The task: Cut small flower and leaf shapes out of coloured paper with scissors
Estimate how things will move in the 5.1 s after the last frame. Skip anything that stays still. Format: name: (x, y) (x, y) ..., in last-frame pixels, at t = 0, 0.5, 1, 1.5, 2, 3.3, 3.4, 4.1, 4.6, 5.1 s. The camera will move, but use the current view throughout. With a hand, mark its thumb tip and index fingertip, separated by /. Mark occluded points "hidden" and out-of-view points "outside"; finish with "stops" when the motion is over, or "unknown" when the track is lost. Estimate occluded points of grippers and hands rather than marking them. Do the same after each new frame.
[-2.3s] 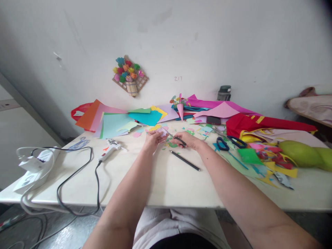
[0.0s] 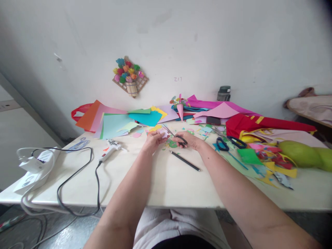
black-handled scissors: (175, 136) (177, 129) (175, 131) (175, 136) (174, 138) (175, 137) (175, 137) (175, 137) (177, 134) (178, 129)
small lilac paper flower: (162, 132) (170, 138) (169, 136) (163, 131) (163, 132) (163, 132) (163, 132) (163, 131) (164, 131) (167, 136)
left hand: (166, 133)/(164, 134) (172, 140)/(167, 141) (170, 137)/(166, 138) (165, 132)/(163, 134) (164, 132)/(160, 134) (164, 133)/(161, 133) (164, 133)/(161, 133) (164, 133)/(163, 132) (165, 133)/(163, 133) (168, 136)/(164, 137)
right hand: (170, 140)/(175, 142) (173, 137)/(174, 132) (172, 139)/(172, 133) (170, 140)/(174, 141) (170, 141)/(175, 143) (172, 141)/(174, 143) (172, 141)/(174, 144) (172, 141)/(176, 142) (171, 138)/(176, 139) (173, 136)/(175, 131)

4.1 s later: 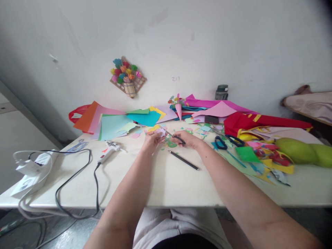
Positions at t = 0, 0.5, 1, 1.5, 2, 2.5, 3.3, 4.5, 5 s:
black-handled scissors: (174, 137) (175, 134) (177, 129) (174, 130) (175, 130) (173, 133) (172, 136) (179, 127) (178, 128)
small lilac paper flower: (162, 131) (163, 131) (166, 136) (166, 137) (167, 136) (163, 131) (162, 132) hidden (170, 135)
left hand: (163, 133)/(161, 132) (164, 133)/(162, 133) (167, 136)/(163, 137) (169, 137)/(163, 139) (168, 136)/(163, 138) (164, 133)/(160, 135) (163, 132)/(160, 134) unknown
right hand: (171, 141)/(174, 142) (170, 138)/(175, 139) (172, 136)/(174, 131) (171, 137)/(171, 131) (171, 137)/(172, 131) (168, 140)/(171, 138) (166, 141)/(171, 141) (174, 133)/(175, 128) (173, 134)/(175, 129)

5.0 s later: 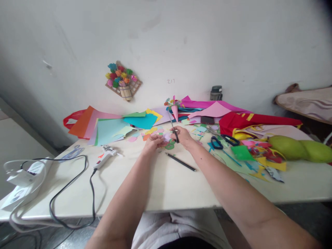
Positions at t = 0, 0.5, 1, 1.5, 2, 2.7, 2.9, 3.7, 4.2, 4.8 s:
black-handled scissors: (174, 130) (175, 129) (175, 129) (174, 131) (176, 129) (186, 125) (189, 124) (190, 124) (176, 132) (169, 141)
small lilac paper flower: (167, 137) (165, 136) (167, 136) (166, 137) (168, 135) (160, 130) stops
left hand: (166, 139)/(162, 139) (164, 137)/(160, 138) (164, 138)/(163, 138) (162, 137)/(162, 138) (159, 135)/(163, 137) (157, 130)/(161, 136) (156, 130)/(160, 136) (161, 135)/(159, 137) (163, 143)/(163, 139) (164, 144)/(165, 142)

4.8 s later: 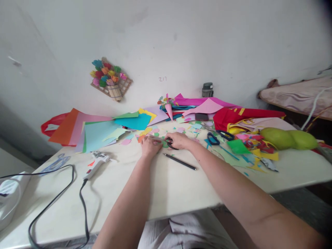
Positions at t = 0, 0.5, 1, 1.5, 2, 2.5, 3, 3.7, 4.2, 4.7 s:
black-handled scissors: (165, 140) (166, 138) (167, 136) (168, 132) (173, 128) (171, 130) (170, 130) (170, 130) (170, 135) (170, 136)
small round green paper piece: (165, 144) (163, 141) (162, 140) (164, 139) (164, 138) (164, 137) (163, 136) (159, 134) (156, 133) (155, 133)
left hand: (160, 144)/(161, 142) (156, 142)/(157, 141) (159, 143)/(158, 141) (162, 135)/(159, 143) (162, 135)/(160, 139) (163, 135)/(161, 138) (163, 136)/(160, 138) (161, 134)/(159, 134) (159, 134)/(157, 135) (158, 134)/(157, 135)
right hand: (169, 149)/(165, 140) (169, 143)/(166, 139) (170, 143)/(167, 136) (170, 138)/(167, 133) (167, 134)/(168, 130) (167, 135)/(168, 131) (167, 137)/(166, 129) (167, 137)/(167, 131) (165, 140)/(170, 141) unknown

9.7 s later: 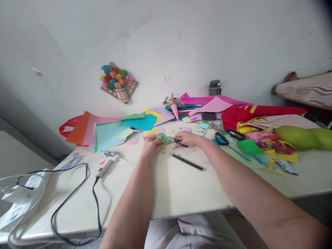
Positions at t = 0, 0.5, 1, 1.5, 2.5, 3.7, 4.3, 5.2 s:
right hand: (173, 149)/(174, 145) (174, 145)/(173, 145) (175, 142)/(174, 145) (176, 143)/(176, 145) (175, 143)/(179, 144) (174, 145)/(175, 145) (174, 143)/(177, 145) (172, 142)/(177, 144)

